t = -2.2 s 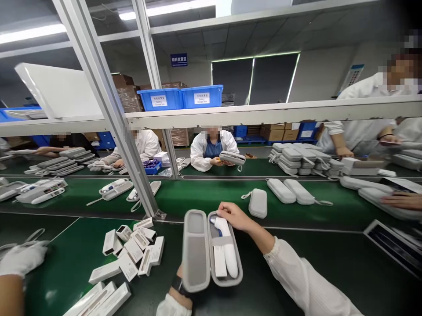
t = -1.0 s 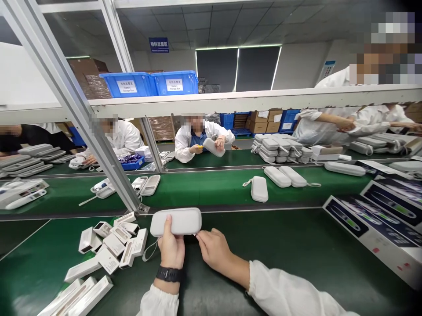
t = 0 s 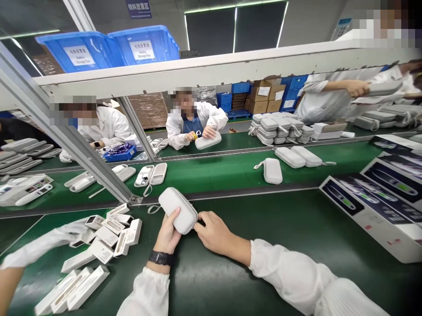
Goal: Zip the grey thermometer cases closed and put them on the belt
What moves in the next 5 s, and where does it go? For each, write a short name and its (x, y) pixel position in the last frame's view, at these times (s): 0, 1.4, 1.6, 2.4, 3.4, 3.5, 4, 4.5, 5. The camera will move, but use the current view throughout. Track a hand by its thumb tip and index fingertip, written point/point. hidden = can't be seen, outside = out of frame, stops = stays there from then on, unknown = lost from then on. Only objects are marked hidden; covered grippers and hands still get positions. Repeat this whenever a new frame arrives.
grey zip thermometer case: (177, 210) (202, 224) (200, 246) (209, 170) (238, 164) stops
grey zip thermometer case: (150, 175) (150, 175) (150, 175) (150, 175) (147, 196) (149, 199) (164, 212) (165, 207) (159, 209)
right hand: (198, 229)/(196, 230) (212, 202)/(213, 206) (211, 214)/(213, 219) (212, 171)/(214, 170) (154, 196)/(159, 196) (156, 206)/(162, 207) (190, 201)/(191, 197) (178, 222)/(179, 222) (192, 215)/(191, 219)

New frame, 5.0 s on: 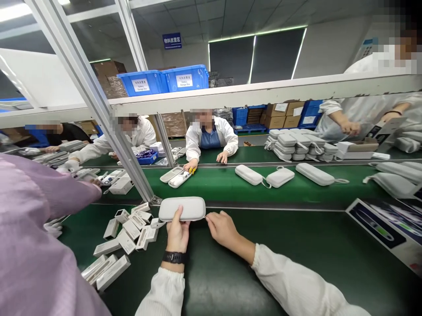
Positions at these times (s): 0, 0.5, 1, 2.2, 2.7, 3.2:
grey zip thermometer case: (182, 209) (207, 232) (209, 230) (220, 187) (240, 176) (240, 176)
left hand: (184, 207)/(178, 203) (203, 227)/(202, 218) (210, 223)/(209, 217) (209, 212)/(208, 213) (200, 211)/(197, 224) (192, 208)/(189, 222)
right hand: (208, 220)/(207, 224) (214, 214)/(215, 219) (224, 215)/(226, 220) (224, 185)/(225, 185) (206, 219)/(206, 224) (206, 231)/(208, 235)

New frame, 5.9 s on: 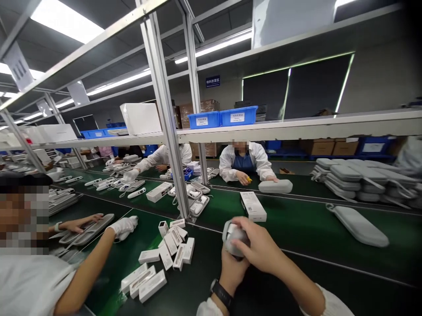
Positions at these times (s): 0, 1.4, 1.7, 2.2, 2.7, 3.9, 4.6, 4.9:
grey zip thermometer case: (235, 239) (242, 231) (236, 231) (250, 251) (273, 305) (388, 219) stops
grey zip thermometer case: hidden (242, 191) (242, 191) (242, 191) (242, 191) (226, 191) (230, 216) (252, 225)
left hand: (251, 249)/(239, 235) (233, 235)/(223, 229) (220, 230)/(214, 226) (238, 245)/(233, 241) outside (255, 252)/(252, 250) (245, 243)/(238, 234) (260, 272)/(246, 244)
right hand: (234, 240)/(231, 227) (247, 247)/(244, 254) (248, 252)/(246, 259) (257, 246)/(255, 254) (260, 282)/(264, 287) (233, 210)/(233, 202) (227, 241)/(237, 249) (238, 245)/(247, 254)

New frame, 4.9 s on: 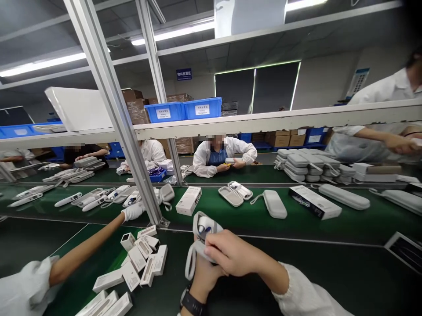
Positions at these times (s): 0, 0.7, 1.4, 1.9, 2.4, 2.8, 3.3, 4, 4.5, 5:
grey zip thermometer case: (207, 235) (194, 232) (201, 233) (225, 291) (233, 235) (261, 196) (291, 205) (335, 209) stops
grey zip thermometer case: hidden (205, 194) (205, 194) (205, 194) (205, 194) (205, 194) (205, 194) (207, 195) (196, 230) (188, 235)
left hand: (232, 267)/(219, 241) (180, 232)/(177, 228) (195, 229)/(190, 228) (218, 306)/(226, 283) (214, 236)/(214, 234) (229, 254)/(225, 250) (231, 257)/(229, 251) (223, 247)/(215, 234) (199, 233)/(193, 228) (185, 232)/(182, 228)
right hand: (206, 248)/(216, 256) (201, 262)/(201, 256) (218, 234)/(217, 238) (224, 251)/(226, 258) (222, 241)/(217, 238) (258, 198)/(268, 192) (291, 201)/(300, 201) (216, 207)/(219, 210) (211, 227)/(212, 223) (206, 251)/(204, 259)

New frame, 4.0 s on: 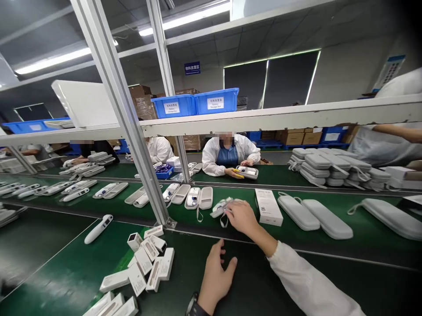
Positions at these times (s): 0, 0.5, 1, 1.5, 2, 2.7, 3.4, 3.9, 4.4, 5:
grey zip thermometer case: (224, 208) hidden (204, 264) (225, 274) outside (281, 309) (306, 219) outside stops
grey zip thermometer case: (198, 197) (198, 197) (198, 197) (198, 197) (198, 197) (198, 197) (198, 197) (286, 210) (234, 265) (203, 251)
left hand: (236, 258)/(226, 241) (210, 242)/(203, 234) (194, 238)/(191, 234) (218, 244)/(213, 241) (228, 290)/(234, 269) (253, 297)/(250, 276) (255, 284)/(252, 269) (258, 284)/(256, 272) unknown
right hand: (228, 212)/(230, 215) (226, 240)/(226, 236) (217, 262)/(215, 270) (234, 240)/(234, 244) (250, 254)/(254, 263) (255, 255)/(244, 263) (303, 209)/(309, 204) (270, 213)/(271, 212) (218, 260)/(219, 248) (221, 259)/(221, 261)

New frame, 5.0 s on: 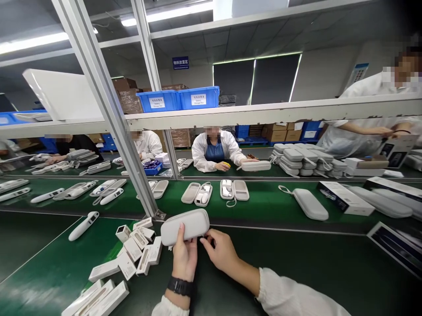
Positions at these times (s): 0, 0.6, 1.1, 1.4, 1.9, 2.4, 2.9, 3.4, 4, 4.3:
grey zip thermometer case: (185, 226) (198, 231) (226, 261) (245, 288) (241, 218) (310, 201) stops
grey zip thermometer case: (197, 193) (197, 193) (197, 193) (197, 193) (197, 193) (197, 193) (209, 218) (206, 230) (208, 237) (212, 237)
left hand: (184, 225)/(178, 221) (195, 226)/(191, 224) (209, 269)/(213, 247) outside/(232, 301) (223, 239)/(221, 233) (224, 239)/(222, 241) (227, 246)/(211, 223) (197, 229)/(195, 221) (207, 231)/(207, 224) (208, 230)/(209, 223)
right hand: (204, 241)/(205, 242) (219, 229)/(221, 234) (225, 236)/(228, 242) (227, 260)/(230, 266) (233, 231)/(231, 219) (259, 204)/(258, 198) (219, 231)/(222, 234) (223, 205)/(217, 204) (220, 222)/(216, 218) (225, 222)/(225, 227)

